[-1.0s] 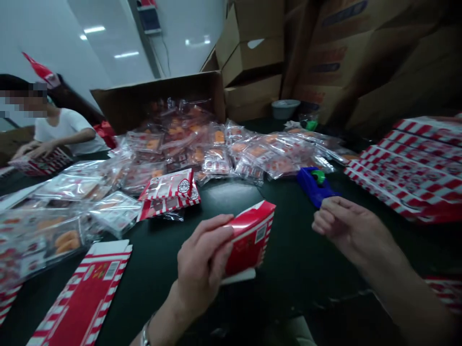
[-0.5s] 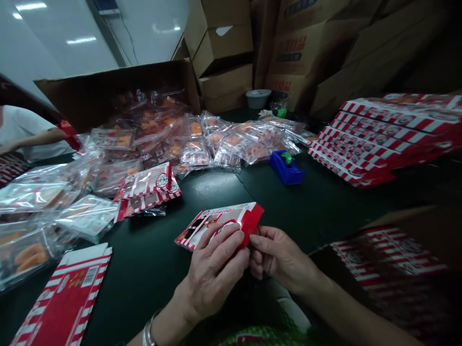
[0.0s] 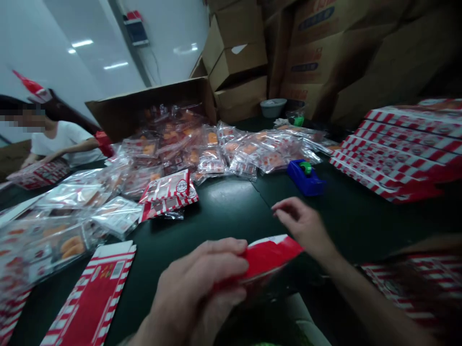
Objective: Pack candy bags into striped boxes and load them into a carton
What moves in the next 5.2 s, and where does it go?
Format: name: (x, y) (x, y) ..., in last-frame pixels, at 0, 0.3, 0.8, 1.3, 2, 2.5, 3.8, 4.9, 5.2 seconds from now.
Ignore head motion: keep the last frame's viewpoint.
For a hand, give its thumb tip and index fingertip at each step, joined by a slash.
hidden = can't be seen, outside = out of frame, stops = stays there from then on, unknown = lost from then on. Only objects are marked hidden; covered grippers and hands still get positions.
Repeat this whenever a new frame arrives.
red and white striped box: (256, 263) (225, 286) (157, 175) (159, 183) stops
red and white striped box: (94, 298) (94, 298) (94, 298) (99, 302) (232, 252) (241, 257) (230, 274) (237, 280) (238, 285)
left hand: (239, 276)/(251, 255) (235, 234)/(234, 214) (153, 183)/(160, 176) (77, 267)/(75, 266) (195, 244)/(181, 224) (188, 234)/(188, 242) (203, 255)/(201, 243) (204, 236)/(200, 236) (205, 239)/(206, 238)
right hand: (270, 217)/(273, 212) (243, 251)/(237, 246) (218, 223)/(215, 213) (209, 243)/(207, 240) (199, 244)/(206, 252) (201, 244)/(199, 229) (232, 249)/(221, 239) (232, 229)/(236, 226) (230, 229)/(235, 232)

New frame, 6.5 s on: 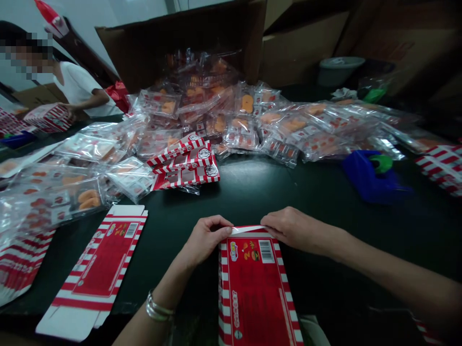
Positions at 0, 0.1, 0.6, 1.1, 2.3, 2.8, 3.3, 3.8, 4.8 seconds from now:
red and white striped box: (256, 288) (258, 289) (257, 287) (258, 290) (261, 286) (265, 290) (268, 294) (268, 295) (257, 293)
left hand: (233, 230)/(233, 230) (234, 230)/(234, 231) (230, 229)/(234, 231) (238, 227)/(239, 234) (236, 232)/(234, 220) (239, 233)/(239, 220) (240, 236)/(238, 231) (238, 237)/(235, 235) (247, 234)/(244, 242)
right hand: (264, 228)/(267, 235) (265, 225)/(269, 232) (258, 228)/(254, 229) (260, 230)/(261, 234) (248, 225)/(255, 231) (242, 224)/(246, 230) (252, 228)/(252, 235) (275, 233)/(282, 236) (285, 240)/(275, 239)

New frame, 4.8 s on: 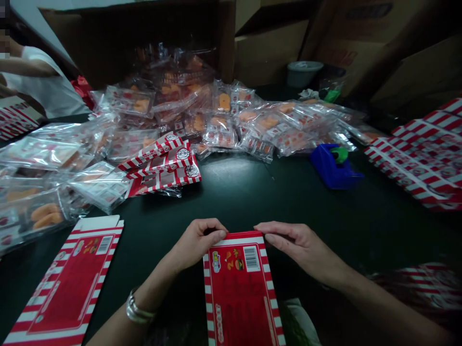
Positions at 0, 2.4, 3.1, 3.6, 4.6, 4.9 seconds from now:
red and white striped box: (240, 290) (257, 282) (240, 214) (252, 219) (154, 151) (154, 151)
red and white striped box: (69, 282) (69, 282) (69, 282) (69, 282) (88, 283) (79, 280)
left hand: (229, 233)/(227, 240) (230, 253)/(248, 248) (270, 264)/(285, 258) (252, 282)/(290, 287) (74, 264)/(53, 259) (42, 264)/(41, 261)
right hand: (264, 234)/(255, 234) (355, 171)/(347, 173) (290, 252)/(279, 253) (290, 208)/(285, 204) (136, 108)/(156, 107) (158, 177)/(159, 169)

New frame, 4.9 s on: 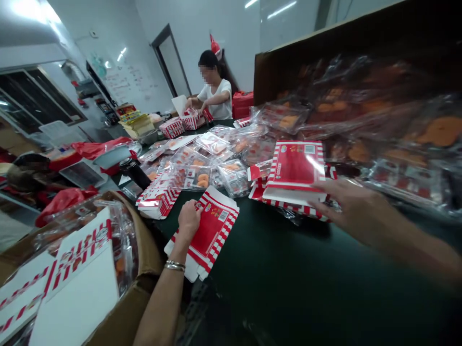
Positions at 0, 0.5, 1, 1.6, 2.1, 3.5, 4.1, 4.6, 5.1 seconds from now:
red and white striped box: (206, 231) outside outside outside outside outside outside outside outside
left hand: (198, 208)/(198, 206) (274, 270)/(263, 239) (335, 309)/(331, 273) (291, 255)/(291, 247) outside/(344, 280) outside outside/(387, 342) (390, 345)/(382, 325) (394, 341)/(368, 299)
right hand: (309, 202)/(306, 193) (346, 326)/(335, 332) outside (445, 321)/(390, 292) outside/(403, 291) outside outside outside outside

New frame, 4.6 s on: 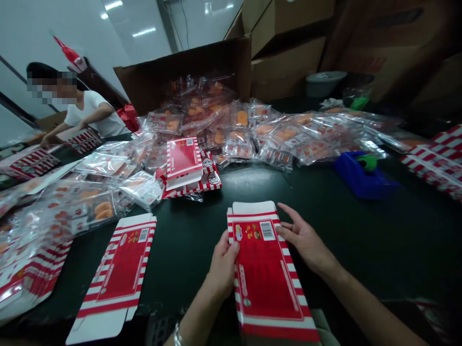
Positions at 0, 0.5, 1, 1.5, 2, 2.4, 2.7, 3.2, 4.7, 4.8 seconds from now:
red and white striped box: (266, 269) (264, 278) (268, 287) (266, 292) (266, 296) (272, 294) (273, 298) (272, 301) (268, 282) (270, 275)
left hand: (241, 237)/(242, 230) (242, 234)/(236, 222) (237, 231)/(236, 235) (234, 236)/(240, 234) (238, 237)/(242, 239) (253, 229)/(252, 233) (253, 233)/(254, 240) (250, 246)/(244, 232) (258, 244)/(253, 248) (260, 243)/(254, 246)
right hand: (275, 225)/(278, 204) (281, 241)/(271, 219) (278, 233)/(278, 241) (276, 233)/(275, 238) (265, 245)/(261, 241) (272, 233)/(272, 234) (274, 239)/(268, 236) (266, 238)/(266, 245) (361, 210)/(348, 201) (395, 181)/(400, 173)

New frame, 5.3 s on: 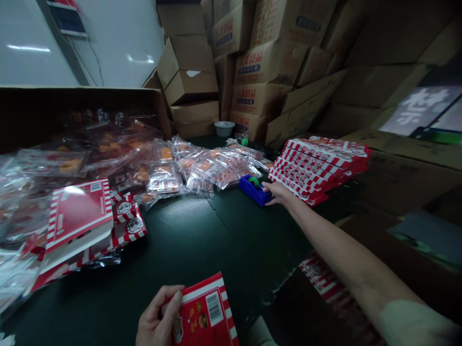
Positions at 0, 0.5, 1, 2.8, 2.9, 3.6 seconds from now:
red and white striped box: (202, 315) (203, 316) (187, 286) (30, 210) (29, 205) (29, 205)
red and white striped box: outside outside outside outside outside (130, 319)
left hand: (183, 287)/(183, 291) (184, 286)/(183, 291) (186, 289)/(203, 284) outside outside outside
right hand: (263, 182)/(263, 183) (267, 193)/(265, 195) (259, 250)/(262, 262) (81, 169)/(107, 174) (83, 185)/(106, 169) outside

